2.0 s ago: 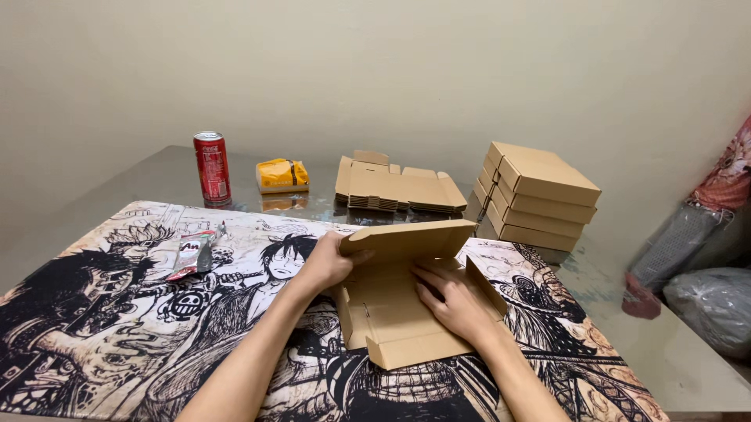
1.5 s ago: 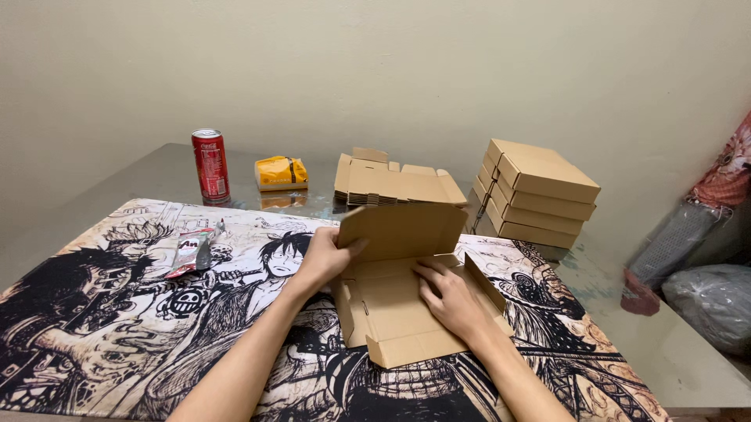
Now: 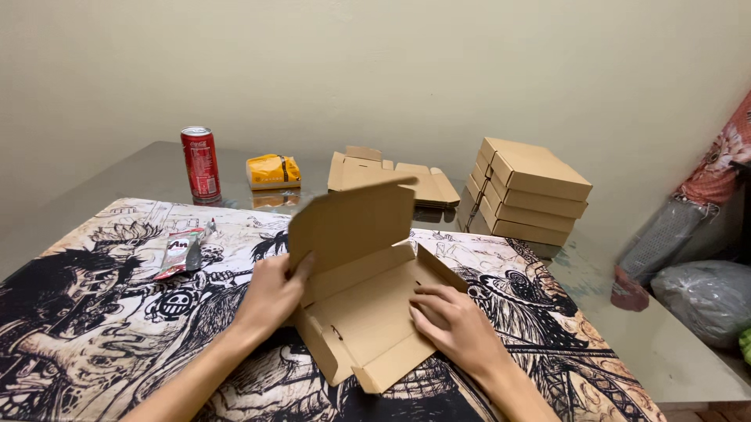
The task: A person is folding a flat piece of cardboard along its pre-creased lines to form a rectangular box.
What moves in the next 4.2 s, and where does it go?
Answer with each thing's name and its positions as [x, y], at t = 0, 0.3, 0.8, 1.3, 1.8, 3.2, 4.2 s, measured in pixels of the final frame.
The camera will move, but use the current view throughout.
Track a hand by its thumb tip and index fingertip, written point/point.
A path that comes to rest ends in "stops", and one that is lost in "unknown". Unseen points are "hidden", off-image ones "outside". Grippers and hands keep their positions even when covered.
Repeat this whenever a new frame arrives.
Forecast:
brown cardboard mailer box: [366, 287] [359, 291] [386, 292] stops
left hand: [315, 256]/[301, 286] [313, 255]/[304, 282] [339, 301]/[350, 289] [333, 305]/[349, 275] [334, 306]/[352, 276] [334, 303]/[338, 320] [336, 302]/[339, 319]
right hand: [412, 317]/[409, 299] [409, 337]/[408, 297] [424, 313]/[447, 284] [430, 307]/[455, 292] stops

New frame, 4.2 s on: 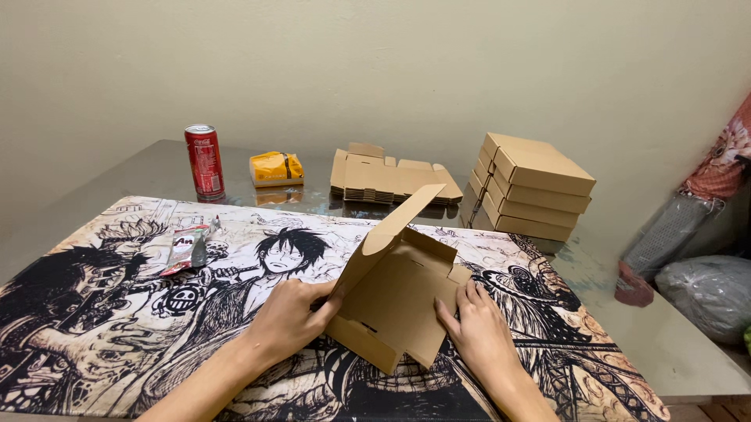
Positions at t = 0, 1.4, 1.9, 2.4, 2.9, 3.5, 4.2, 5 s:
brown cardboard mailer box: [390, 287] [389, 287] [390, 287] [381, 274] [383, 264] [403, 260] [409, 269] [406, 270]
left hand: [339, 298]/[342, 314] [338, 298]/[349, 301] [339, 297]/[349, 299] [339, 281]/[339, 310] [353, 283]/[351, 312] [371, 310]/[361, 255] [370, 317]/[359, 258] [369, 320]/[359, 259]
right hand: [433, 303]/[458, 286] [434, 302]/[457, 287] [436, 301]/[460, 286] [444, 287]/[450, 270] [434, 290]/[449, 248] [474, 271]/[446, 251] [467, 272]/[439, 255] [448, 283]/[455, 257]

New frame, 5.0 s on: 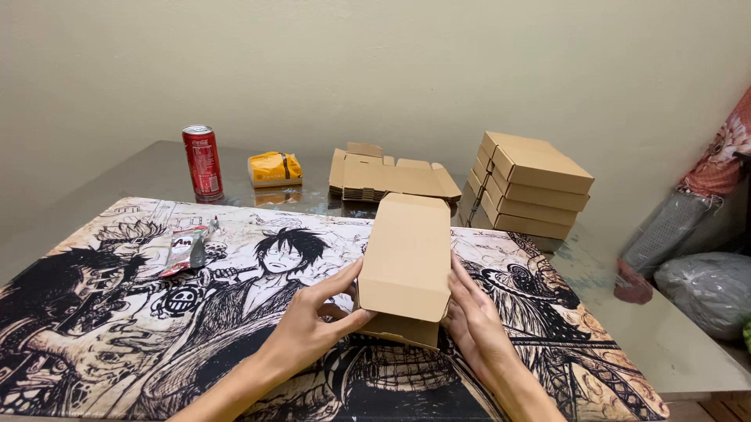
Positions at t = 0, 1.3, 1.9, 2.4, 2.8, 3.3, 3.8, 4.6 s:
brown cardboard mailer box: [405, 270] [390, 278] [385, 271] [370, 248] [370, 240] [368, 233] [364, 220] [421, 236]
left hand: [368, 319]/[358, 258] [371, 312]/[348, 250] [346, 279]/[363, 294] [335, 281]/[337, 300] [347, 282]/[347, 258] [349, 281]/[345, 259] [336, 267]/[344, 254] [374, 307]/[372, 255]
right hand: [447, 281]/[453, 256] [431, 294]/[434, 260] [430, 292]/[437, 266] [427, 292]/[443, 260] [433, 294]/[449, 258] [417, 303]/[442, 253] [410, 304]/[434, 254] [407, 300]/[409, 295]

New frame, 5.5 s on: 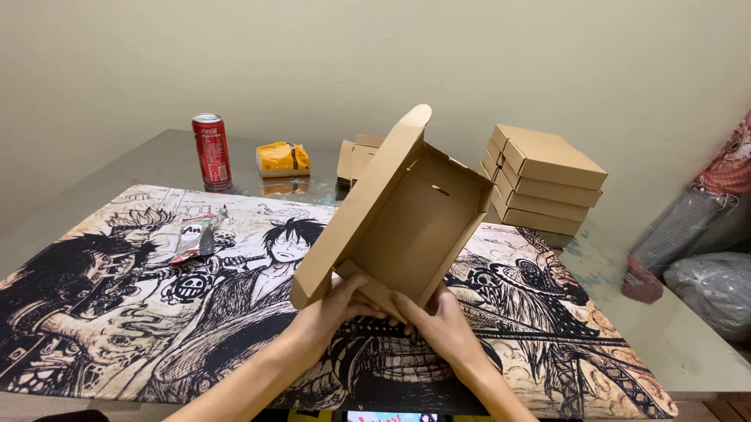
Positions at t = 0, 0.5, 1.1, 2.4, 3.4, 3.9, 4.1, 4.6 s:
brown cardboard mailer box: [397, 225] [365, 222] [371, 222] [394, 215] [405, 215] [385, 222] [401, 237] [394, 263]
left hand: [369, 276]/[371, 281] [356, 281]/[363, 288] [369, 286]/[372, 284] [378, 264]/[365, 243] [380, 268]/[384, 258] [334, 251]/[331, 254] [337, 259]/[335, 266] [327, 234]/[332, 244]
right hand: [394, 296]/[396, 306] [380, 316]/[384, 285] [386, 324]/[383, 294] [404, 293]/[395, 290] [408, 295]/[389, 293] [460, 268]/[444, 261] [485, 268]/[468, 262] [479, 280]/[445, 280]

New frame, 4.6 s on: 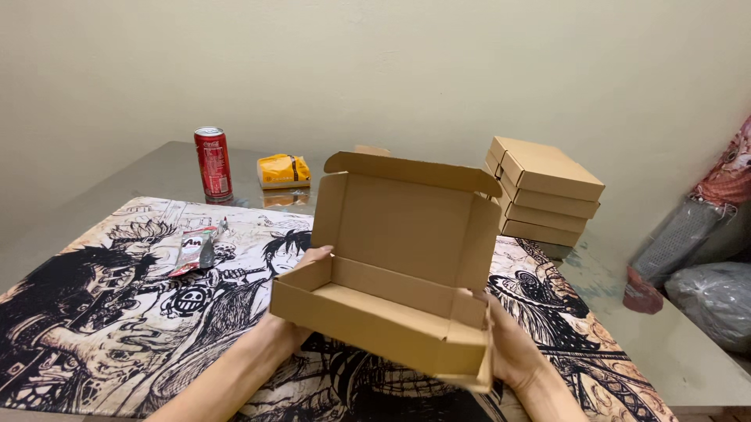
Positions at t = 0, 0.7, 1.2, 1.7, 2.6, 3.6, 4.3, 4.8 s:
brown cardboard mailer box: [393, 275] [439, 246] [438, 247] [428, 241] [404, 236] [432, 243] [471, 292] [468, 280]
left hand: [326, 247]/[331, 257] [344, 261]/[342, 232] [382, 306]/[366, 242] [376, 290]/[354, 236] [355, 310]/[368, 276] [395, 336]/[399, 305] [398, 355]/[402, 337] [393, 352]/[402, 331]
right hand: [478, 293]/[444, 292] [447, 301]/[452, 296] [446, 292]/[448, 291] [440, 296]/[451, 268] [433, 313]/[438, 290] [423, 294]/[413, 282] [420, 302]/[404, 296] [413, 301]/[406, 290]

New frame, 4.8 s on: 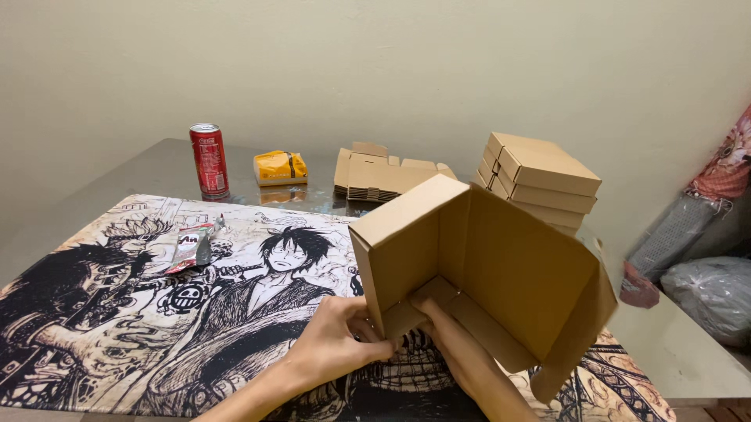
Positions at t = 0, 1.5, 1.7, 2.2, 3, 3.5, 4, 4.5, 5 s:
brown cardboard mailer box: [467, 275] [470, 294] [471, 288] [474, 292] [468, 285] [463, 280] [424, 258] [446, 224] [436, 248]
left hand: [392, 348]/[401, 327] [398, 349]/[393, 328] [396, 347]/[389, 338] [397, 348]/[389, 343] [397, 346]/[392, 344] [397, 343]/[396, 335] [390, 337]/[386, 333] [381, 295]/[366, 241] [364, 293]/[340, 221]
right hand: [412, 297]/[405, 286] [415, 303]/[428, 336] [417, 299]/[431, 331] [411, 312]/[427, 340] [410, 309]/[418, 328] [406, 308]/[418, 330] [414, 303]/[446, 281] [454, 279]/[441, 277] [480, 269]/[467, 263]

